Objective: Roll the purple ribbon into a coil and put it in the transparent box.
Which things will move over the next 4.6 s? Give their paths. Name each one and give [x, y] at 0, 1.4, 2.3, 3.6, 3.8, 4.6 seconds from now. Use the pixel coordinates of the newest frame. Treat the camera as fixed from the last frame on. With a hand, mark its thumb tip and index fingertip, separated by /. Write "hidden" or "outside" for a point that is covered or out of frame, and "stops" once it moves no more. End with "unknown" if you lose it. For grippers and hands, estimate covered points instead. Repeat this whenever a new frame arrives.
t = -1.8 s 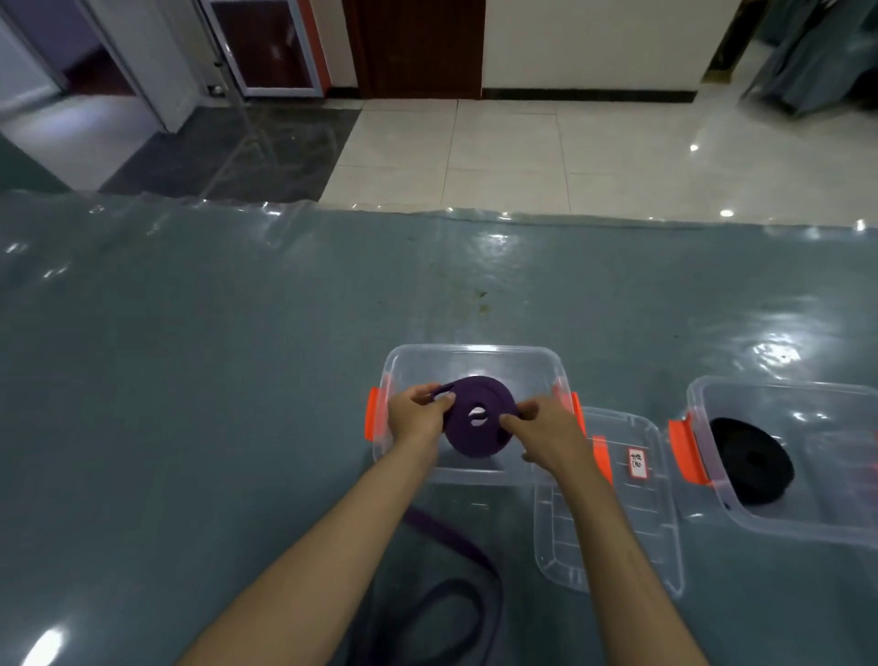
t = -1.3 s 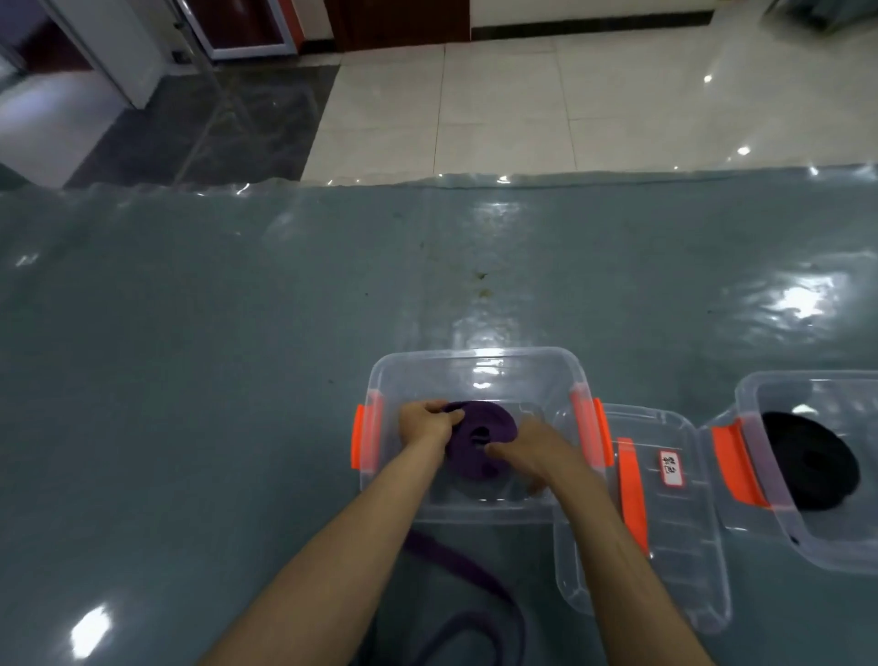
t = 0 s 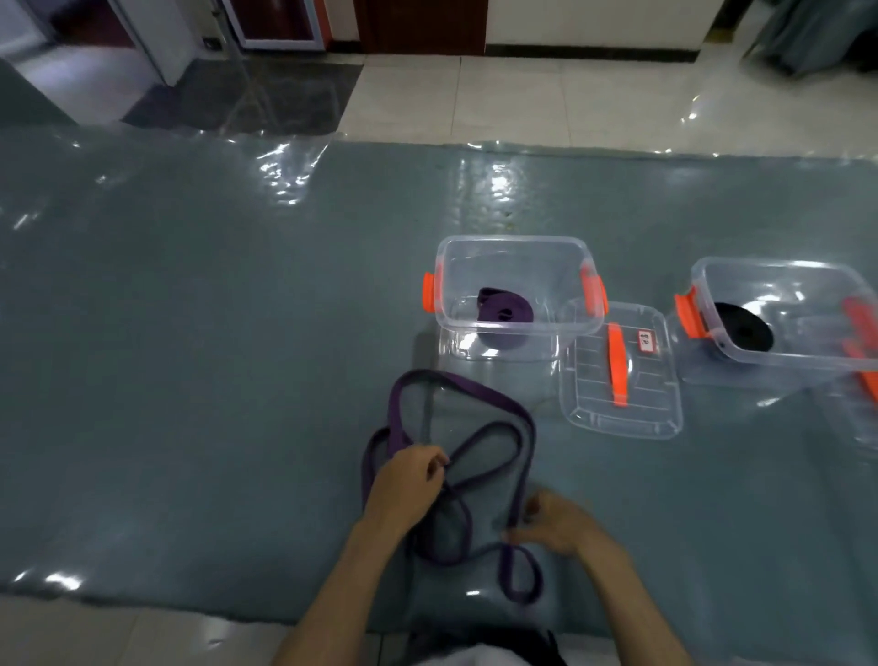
long purple ribbon: [456, 481] [526, 421] [521, 401] [510, 342] [513, 332] [560, 278]
left hand: [437, 467]/[445, 463] [563, 443]/[534, 410] [554, 394]/[558, 350] [550, 303]/[544, 273] [552, 301]/[549, 273] [585, 271]/[599, 241]
right hand: [509, 546]/[520, 533] [565, 441]/[554, 369] [578, 363]/[592, 344] [578, 290]/[551, 304] [578, 292]/[571, 275] [619, 274]/[653, 253]

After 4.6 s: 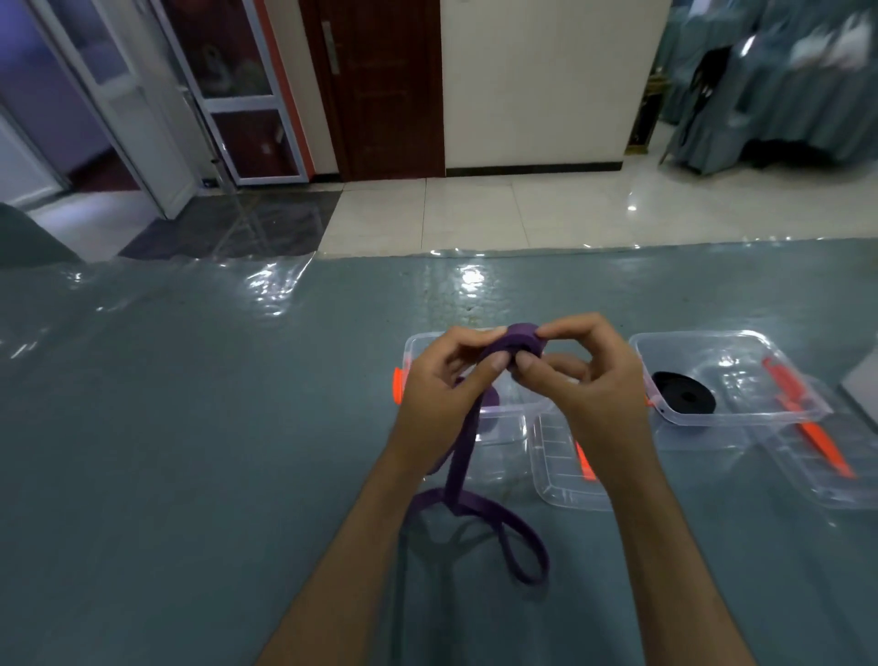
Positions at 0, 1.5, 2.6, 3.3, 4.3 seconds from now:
long purple ribbon: [505, 357] [510, 164] [503, 340] [530, 332] [502, 321]
left hand: [500, 354]/[502, 332] [489, 164]/[482, 133] [501, 339]/[491, 309] [507, 343]/[504, 301] [488, 299]/[481, 276]
right hand: [519, 355]/[542, 337] [536, 144]/[546, 138] [521, 316]/[527, 310] [550, 320]/[562, 301] [513, 320]/[537, 316]

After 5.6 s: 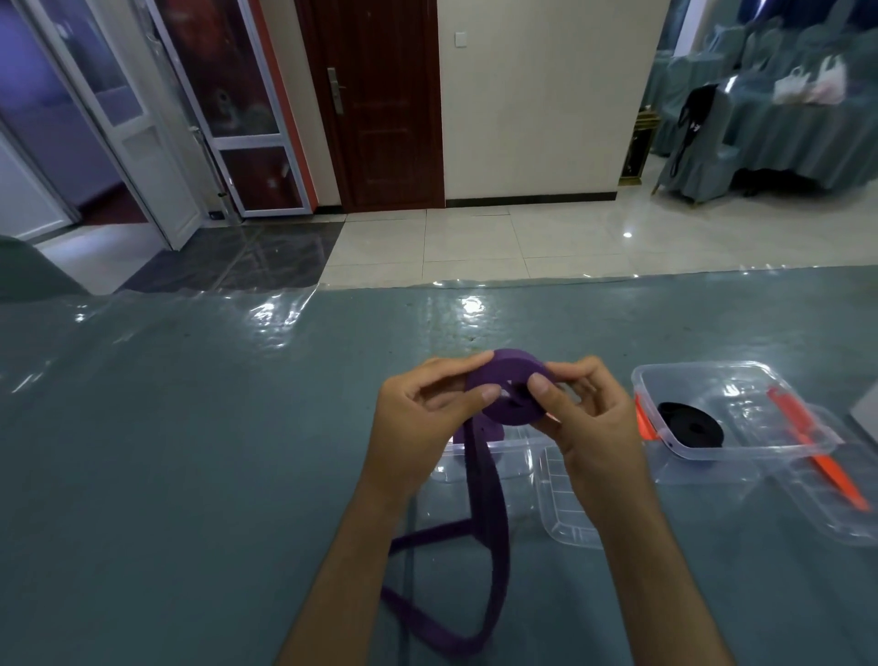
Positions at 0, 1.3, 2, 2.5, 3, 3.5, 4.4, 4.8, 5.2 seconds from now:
long purple ribbon: [508, 387] [497, 382] [494, 369] [503, 375] [518, 419] [515, 397] [501, 404] [493, 397] [495, 416]
left hand: [491, 391]/[485, 352] [470, 378]/[460, 354] [476, 371]/[456, 331] [488, 378]/[467, 334] [513, 413]/[498, 378] [504, 388]/[486, 351] [489, 401]/[479, 356] [483, 384]/[469, 346] [490, 401]/[472, 360]
right hand: [536, 377]/[547, 373] [523, 368]/[538, 359] [521, 369]/[545, 349] [522, 374]/[542, 352] [527, 413]/[533, 372] [546, 380]/[564, 369] [536, 400]/[553, 393] [514, 390]/[533, 352] [518, 404]/[547, 398]

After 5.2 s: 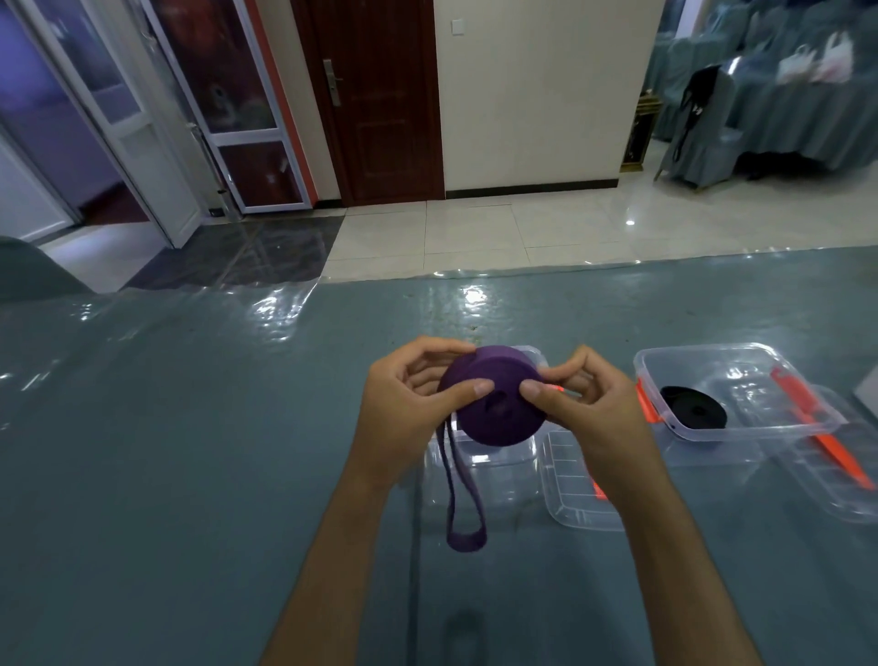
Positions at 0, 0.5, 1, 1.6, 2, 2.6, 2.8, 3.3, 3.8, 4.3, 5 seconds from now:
long purple ribbon: [495, 397] [509, 388] [508, 404] [501, 409] [512, 409] [519, 385] [524, 407] [526, 401] [531, 393] [549, 404] [528, 386]
left hand: [490, 383]/[472, 343] [495, 386]/[484, 335] [499, 404]/[482, 352] [498, 389]/[481, 351] [510, 395]/[488, 354] [495, 387]/[482, 338] [511, 396]/[489, 358] [509, 403]/[492, 358] [507, 399]/[487, 352] [498, 401]/[489, 392] [500, 405]/[477, 372]
right hand: [518, 385]/[547, 379] [536, 371]/[557, 343] [532, 396]/[541, 351] [529, 403]/[558, 390] [529, 401]/[565, 383] [554, 381]/[568, 357] [547, 384]/[571, 369] [559, 383]/[574, 349] [563, 396]/[580, 367] [570, 397]/[587, 362] [546, 384]/[566, 368]

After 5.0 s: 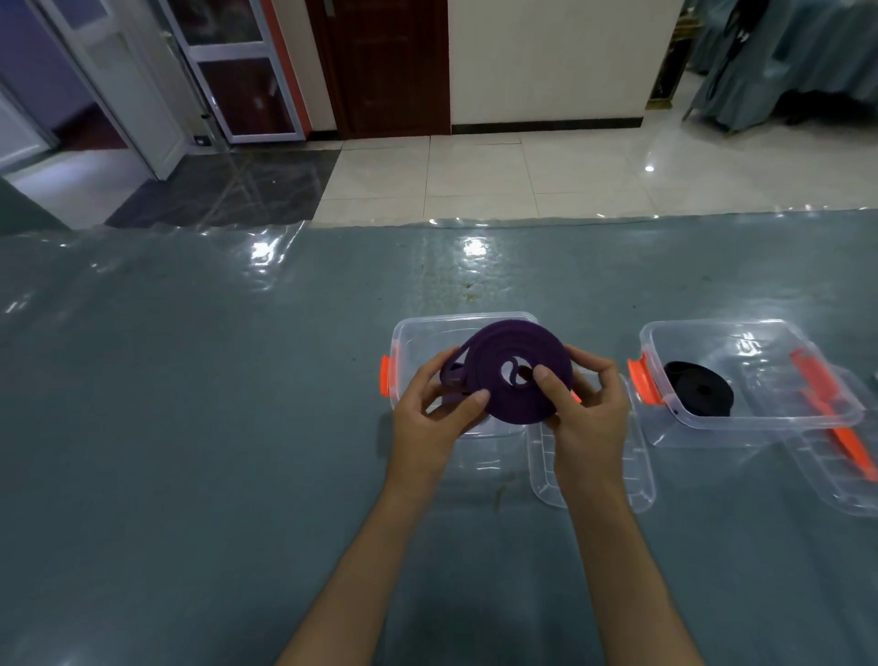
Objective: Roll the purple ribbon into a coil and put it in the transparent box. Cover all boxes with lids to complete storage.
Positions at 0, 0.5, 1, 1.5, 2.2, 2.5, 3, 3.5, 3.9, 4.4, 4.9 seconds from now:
long purple ribbon: [516, 371] [483, 350] [472, 375] [467, 383] stops
clear lid with orange handle: [590, 446] [590, 446] [590, 446] [590, 446] [590, 446] [592, 443] [619, 514] [547, 410] [472, 366] stops
left hand: [481, 392]/[458, 351] [464, 353]/[450, 326] [459, 370]/[447, 354] [450, 381]/[442, 366] [430, 415]/[423, 397] [425, 442]/[411, 395] [418, 462]/[412, 400] [409, 429]/[414, 402] [404, 367]/[395, 341] [397, 371]/[384, 354] [401, 367]/[395, 358]
right hand: [537, 370]/[562, 352] [504, 356]/[516, 339] [489, 382]/[501, 387] [483, 384]/[494, 392] [578, 444]/[594, 439] [576, 447]/[594, 448] [610, 532]/[630, 534] [542, 418]/[554, 400] [478, 373]/[475, 353] [495, 359]/[497, 339] [543, 361]/[552, 341]

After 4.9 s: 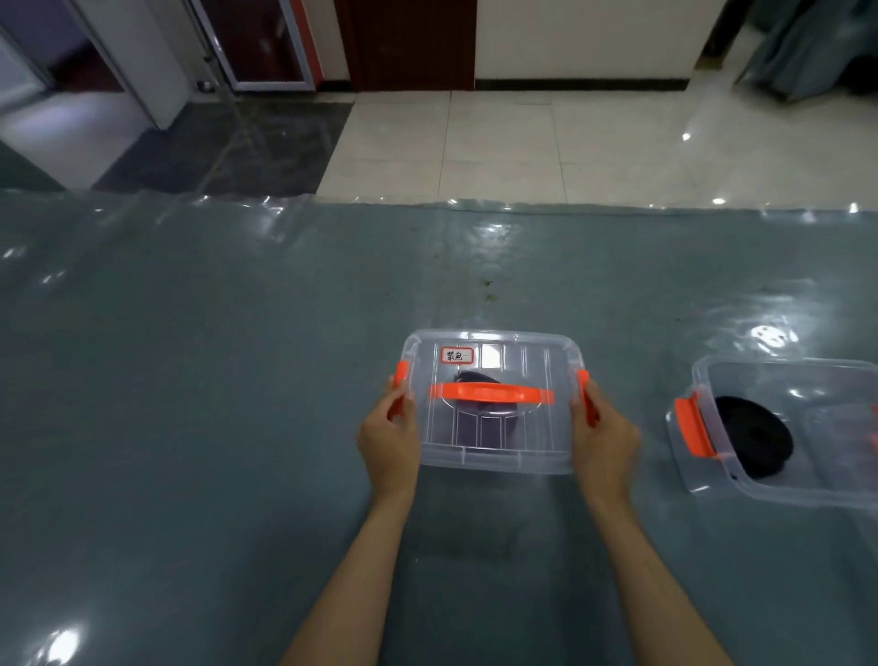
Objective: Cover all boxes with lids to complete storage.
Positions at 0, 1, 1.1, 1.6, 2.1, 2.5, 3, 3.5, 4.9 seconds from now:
clear lid with orange handle: outside outside outside outside outside outside outside outside [801, 428]
left hand: [407, 396]/[401, 382] outside/[465, 643] outside outside/[698, 659] [800, 563]/[810, 489] [764, 569]/[789, 487] [767, 566]/[786, 488] [805, 489]/[778, 455] [742, 427]/[721, 401]
right hand: [577, 399]/[589, 374] outside outside outside outside outside outside outside outside

